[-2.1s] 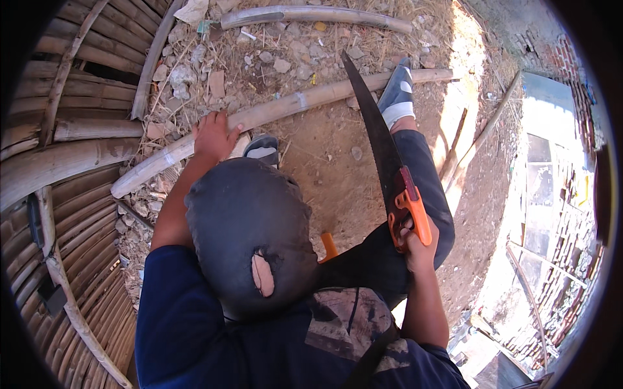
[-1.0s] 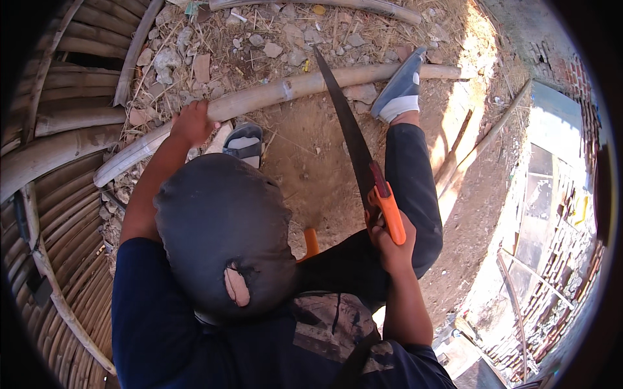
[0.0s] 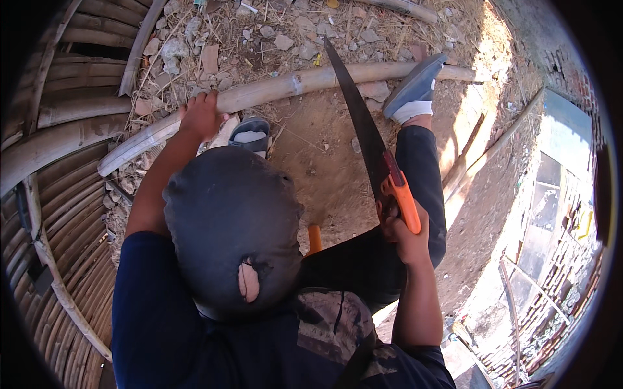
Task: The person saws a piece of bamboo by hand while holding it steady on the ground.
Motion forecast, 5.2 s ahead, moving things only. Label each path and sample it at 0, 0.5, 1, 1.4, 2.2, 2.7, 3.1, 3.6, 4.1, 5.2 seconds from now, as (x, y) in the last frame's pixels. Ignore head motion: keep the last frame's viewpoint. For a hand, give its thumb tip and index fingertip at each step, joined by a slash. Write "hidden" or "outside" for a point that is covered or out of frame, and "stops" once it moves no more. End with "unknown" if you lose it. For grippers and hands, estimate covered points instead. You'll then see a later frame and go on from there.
hand saw with orange handle: (372, 145) (373, 147) (367, 138) (371, 163) (357, 107) (356, 104) (358, 127) (356, 147) (359, 136) (356, 106)
right hand: (392, 219)/(389, 212) (393, 225)/(395, 220) (385, 210)/(385, 206) (387, 244)/(389, 238) (371, 175)/(371, 173) (371, 174)/(372, 170) (367, 200)/(367, 197) (362, 222)/(363, 217) (368, 204)/(368, 199) (364, 178)/(365, 177)

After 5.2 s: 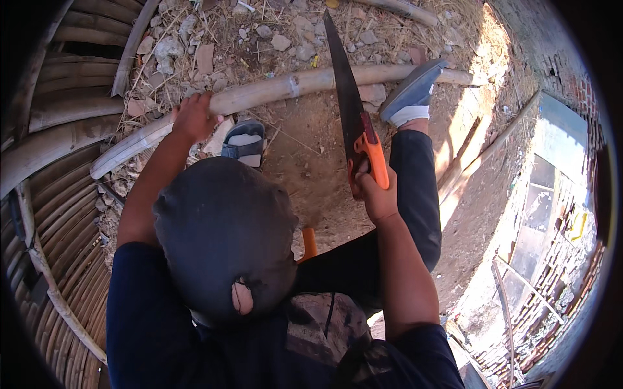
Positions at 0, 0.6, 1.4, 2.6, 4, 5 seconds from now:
hand saw with orange handle: (352, 111) (366, 186) (373, 200) (360, 160) (351, 125) (347, 107)
right hand: (360, 184)/(361, 183) (377, 271)/(383, 257) (385, 288)/(392, 276) (368, 230)/(370, 225) (357, 198)/(355, 191) (350, 169)/(348, 167)

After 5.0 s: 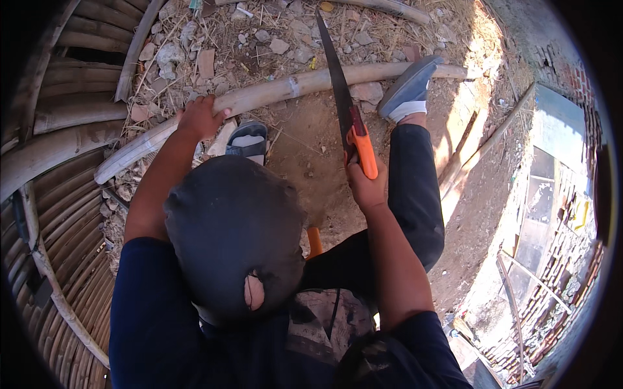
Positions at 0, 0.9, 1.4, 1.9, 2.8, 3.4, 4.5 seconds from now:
hand saw with orange handle: (346, 104) (343, 92) (343, 94) (345, 105) (380, 151) (363, 151) (355, 123)
right hand: (351, 164)/(350, 162) (354, 155)/(352, 153) (349, 158)/(351, 157) (354, 165)/(354, 164) (391, 246)/(393, 236) (376, 225)/(378, 218) (368, 185)/(367, 182)

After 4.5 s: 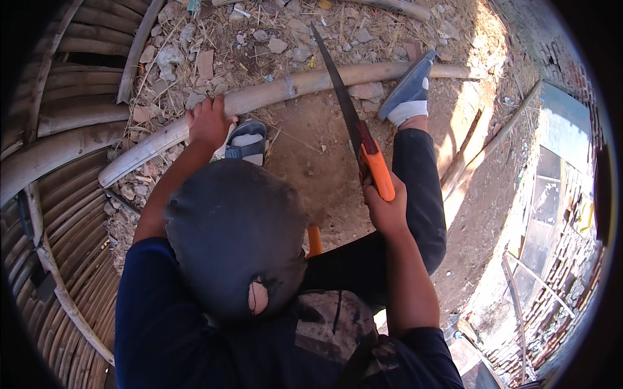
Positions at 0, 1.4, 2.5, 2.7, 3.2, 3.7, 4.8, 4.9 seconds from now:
hand saw with orange handle: (353, 122) (346, 118) (350, 111) (356, 145) (359, 148) (359, 144) (343, 101) (350, 113)
right hand: (366, 185)/(365, 182) (355, 191)/(356, 185) (359, 174)/(358, 176) (368, 207)/(366, 206) (369, 209)/(365, 204) (367, 201)/(365, 197) (357, 159)/(354, 163) (361, 175)/(358, 177)

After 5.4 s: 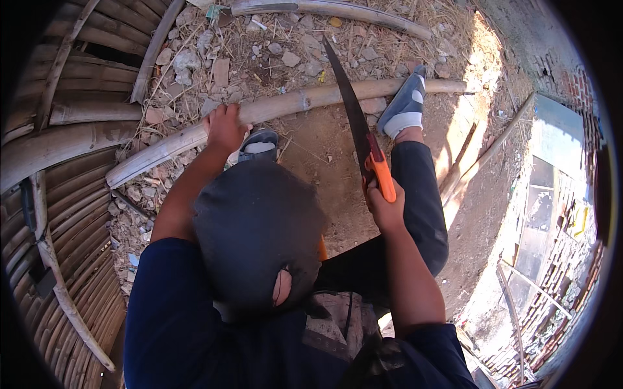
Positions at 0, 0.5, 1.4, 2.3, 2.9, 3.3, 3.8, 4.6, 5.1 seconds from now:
hand saw with orange handle: (359, 127) (375, 123) (377, 172) stops
left hand: (247, 127)/(237, 107) (246, 125)/(236, 104) (241, 127)/(231, 106) (244, 124)/(222, 106) (249, 118)/(229, 103) (258, 117)/(237, 102) (259, 116)/(238, 101) unknown
right hand: (370, 186)/(367, 187) (388, 186)/(388, 184) (390, 249)/(393, 244) (390, 242)/(394, 237) (394, 241)/(399, 235) (399, 245)/(403, 236) (402, 255)/(406, 245) stops

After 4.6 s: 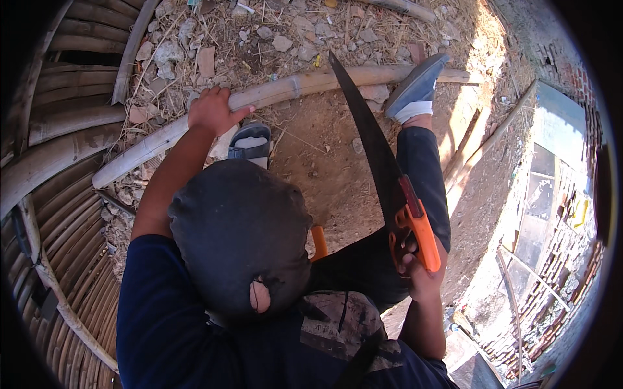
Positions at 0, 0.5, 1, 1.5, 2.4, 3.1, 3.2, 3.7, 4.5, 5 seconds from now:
hand saw with orange handle: (386, 172) (385, 170) (392, 166) (389, 168) (388, 169) (380, 159) (382, 159) (387, 152) (379, 168) (369, 162)
right hand: (406, 256)/(412, 246) (405, 255)/(411, 246) (413, 251)/(420, 242) (411, 253)/(417, 243) (415, 256)/(418, 239) (400, 239)/(401, 232) (399, 244)/(399, 234) (414, 233)/(414, 229) (398, 250)/(400, 244) (383, 243)/(381, 228)

